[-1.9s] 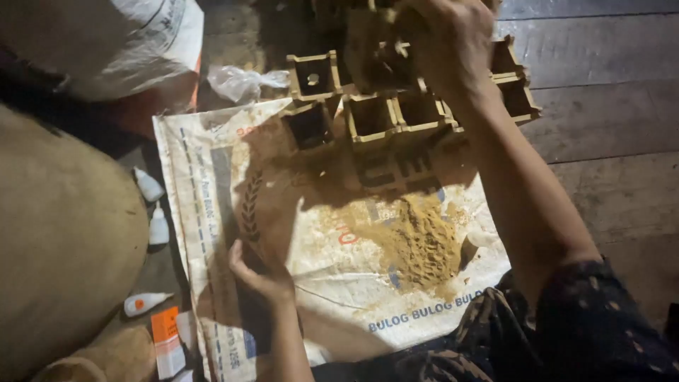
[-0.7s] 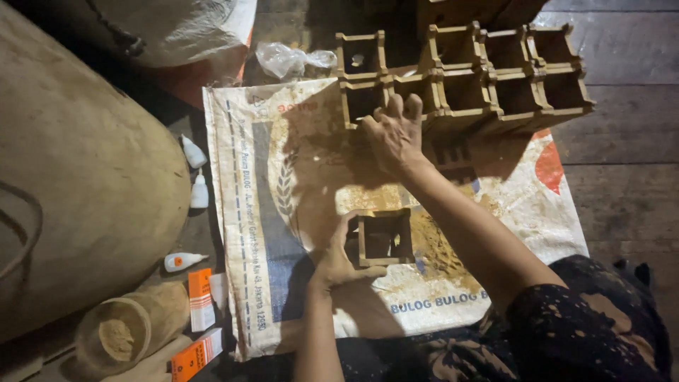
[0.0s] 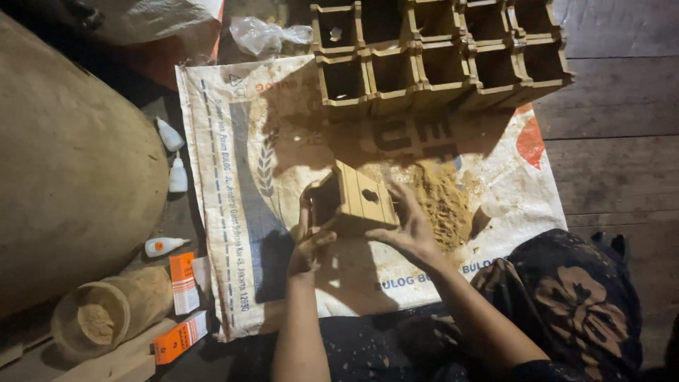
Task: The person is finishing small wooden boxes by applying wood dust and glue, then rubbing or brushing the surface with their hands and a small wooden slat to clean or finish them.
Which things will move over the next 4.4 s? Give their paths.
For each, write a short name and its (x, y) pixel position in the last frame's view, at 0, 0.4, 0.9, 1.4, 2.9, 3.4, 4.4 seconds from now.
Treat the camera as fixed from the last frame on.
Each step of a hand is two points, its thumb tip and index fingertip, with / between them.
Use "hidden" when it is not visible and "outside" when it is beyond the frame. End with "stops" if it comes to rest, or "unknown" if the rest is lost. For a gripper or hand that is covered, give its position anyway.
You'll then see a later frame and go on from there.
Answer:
small wooden box: (355, 199) (369, 216) (337, 217) (339, 214) (359, 219) (357, 216) (355, 214)
left hand: (335, 242)/(316, 206) (303, 233)/(313, 193) (343, 231)/(336, 245) (342, 222)/(343, 216) (369, 247)/(361, 241) (364, 244)/(362, 238) (374, 243)/(360, 224)
right hand: (372, 234)/(397, 173) (385, 243)/(394, 192) (389, 217)/(401, 187) (411, 201)/(418, 180) (389, 211)/(396, 197) (383, 231)/(392, 199) (371, 220)/(374, 205)

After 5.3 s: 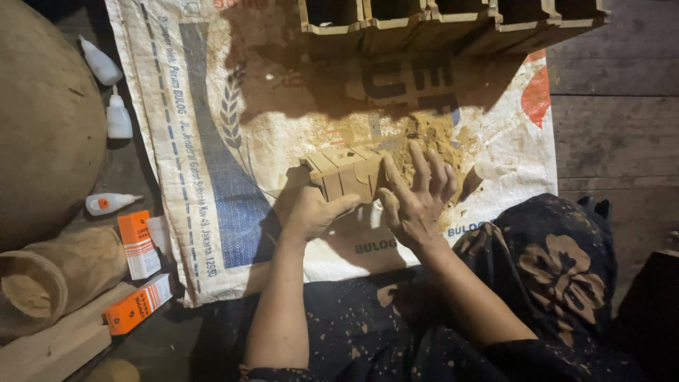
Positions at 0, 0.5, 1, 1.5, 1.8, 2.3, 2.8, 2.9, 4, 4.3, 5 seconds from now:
small wooden box: (345, 174) (342, 173) (359, 177) (351, 177) (349, 177) (358, 176) (348, 176) (349, 176) (357, 176) (350, 176) (348, 176)
left hand: (359, 203)/(348, 188) (354, 207)/(346, 191) (369, 210)/(351, 201) (360, 206)/(350, 184) (373, 204)/(352, 184) (384, 224)/(350, 200) (349, 214)/(343, 204) (366, 198)/(351, 207) (369, 225)/(351, 198) (375, 219)/(347, 189) (360, 220)/(355, 198)
right hand: (379, 186)/(384, 156) (372, 187)/(363, 164) (426, 156)/(428, 166) (354, 199)/(353, 167) (356, 197)/(357, 162) (421, 166)/(425, 171) (343, 166)/(342, 168) (350, 199)/(351, 176) (414, 167)/(417, 172) (361, 163)/(364, 172) (328, 201)/(323, 170)

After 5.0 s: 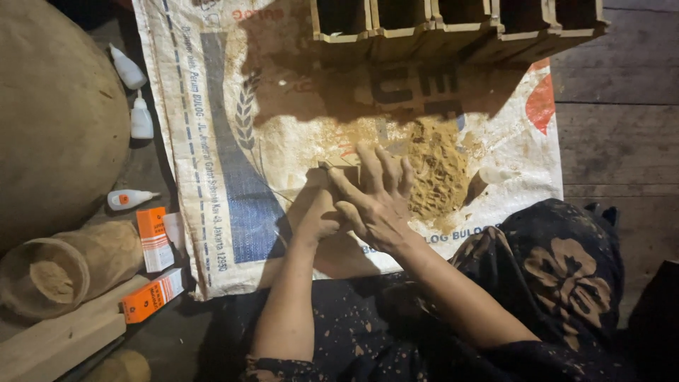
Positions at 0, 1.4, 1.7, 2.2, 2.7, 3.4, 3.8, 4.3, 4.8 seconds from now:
left hand: (366, 224)/(362, 202) (377, 212)/(367, 193) (366, 220)/(360, 199) (375, 220)/(362, 193) (358, 218)/(360, 206) (378, 220)/(357, 194) (366, 217)/(364, 206) (371, 208)/(361, 213) (387, 217)/(367, 196)
right hand: (336, 203)/(332, 173) (367, 205)/(359, 184) (386, 194)/(386, 166) (405, 184)/(409, 180) (383, 185)/(375, 170) (397, 165)/(398, 172) (382, 190)/(381, 172) (361, 201)/(359, 179) (420, 172)/(421, 171)

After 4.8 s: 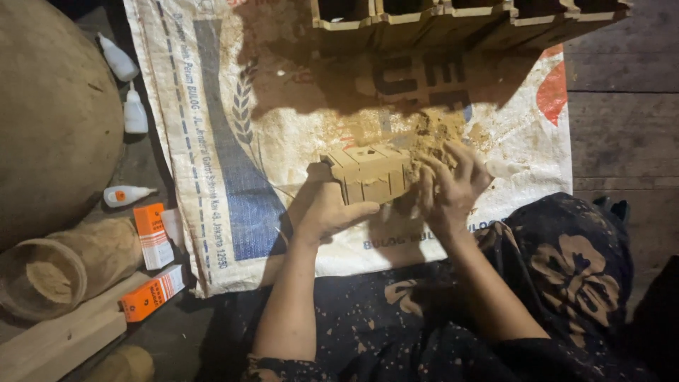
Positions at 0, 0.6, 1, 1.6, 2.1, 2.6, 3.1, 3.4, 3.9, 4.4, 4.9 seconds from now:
left hand: (390, 212)/(369, 189) (384, 215)/(362, 193) (359, 211)/(353, 213) (377, 208)/(365, 203) (376, 212)/(366, 199) (362, 215)/(367, 206) (372, 211)/(367, 200) (373, 205)/(372, 192) (369, 217)/(366, 198) (376, 217)/(362, 195) (382, 213)/(369, 188)
right hand: (424, 164)/(425, 163) (388, 162)/(390, 167) (375, 159)/(380, 157) (422, 143)/(417, 143) (432, 157)/(439, 164) (354, 195)/(358, 173) (357, 195)/(359, 168) (353, 199)/(349, 175) (410, 176)/(399, 163) (433, 160)/(434, 164) (421, 165)/(411, 157)

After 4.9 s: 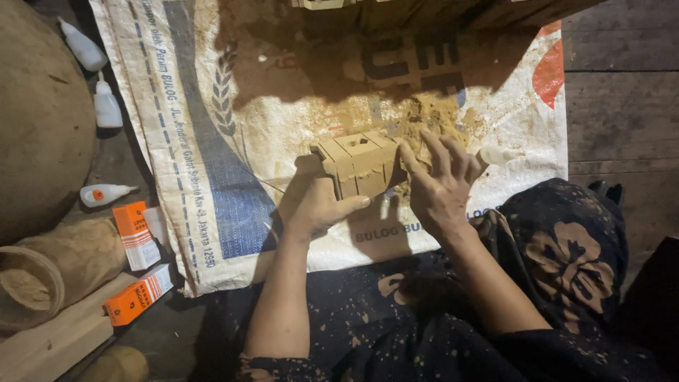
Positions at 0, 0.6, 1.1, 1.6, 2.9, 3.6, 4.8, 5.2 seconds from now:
left hand: (376, 205)/(362, 178) (358, 194)/(356, 194) (368, 206)/(359, 187) (362, 193)/(351, 202) (373, 203)/(363, 194) (354, 206)/(356, 186) (369, 204)/(359, 182) (368, 204)/(360, 181)
right hand: (415, 153)/(405, 146) (370, 177)/(364, 161) (424, 153)/(424, 168) (358, 168)/(359, 160) (424, 166)/(424, 162) (357, 152)/(350, 161) (410, 161)/(398, 153) (421, 154)/(422, 162)

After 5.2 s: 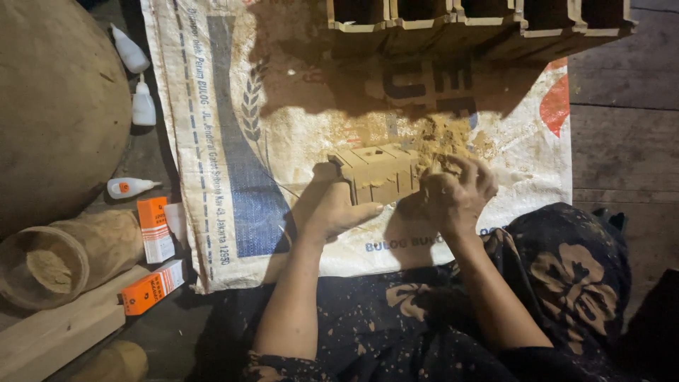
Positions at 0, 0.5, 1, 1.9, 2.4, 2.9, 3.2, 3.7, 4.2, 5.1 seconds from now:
small wooden box: (376, 174) (366, 173) (366, 173) (368, 176) (388, 201) (396, 224) (389, 231) (408, 234) (398, 227) (419, 229)
small white glue bottle: (506, 176) (506, 176) (506, 176) (516, 177) (551, 235) (565, 269) (566, 278) (573, 267) (528, 242) (470, 293)
left hand: (381, 215)/(373, 193) (385, 204)/(381, 199) (381, 197)/(372, 186) (387, 210)/(365, 199) (388, 228)/(369, 213) (381, 237)/(378, 211) (369, 244)/(370, 214) (383, 242)/(389, 222) (358, 229)/(372, 242) (363, 230)/(391, 210)
right hand: (432, 171)/(433, 179) (345, 204)/(351, 178) (352, 200)/(349, 169) (494, 169)/(520, 164) (503, 216)/(507, 201) (515, 244)/(519, 228) (516, 249)/(519, 236) (523, 241)/(517, 231) (487, 233)/(508, 212) (454, 274)/(455, 270)

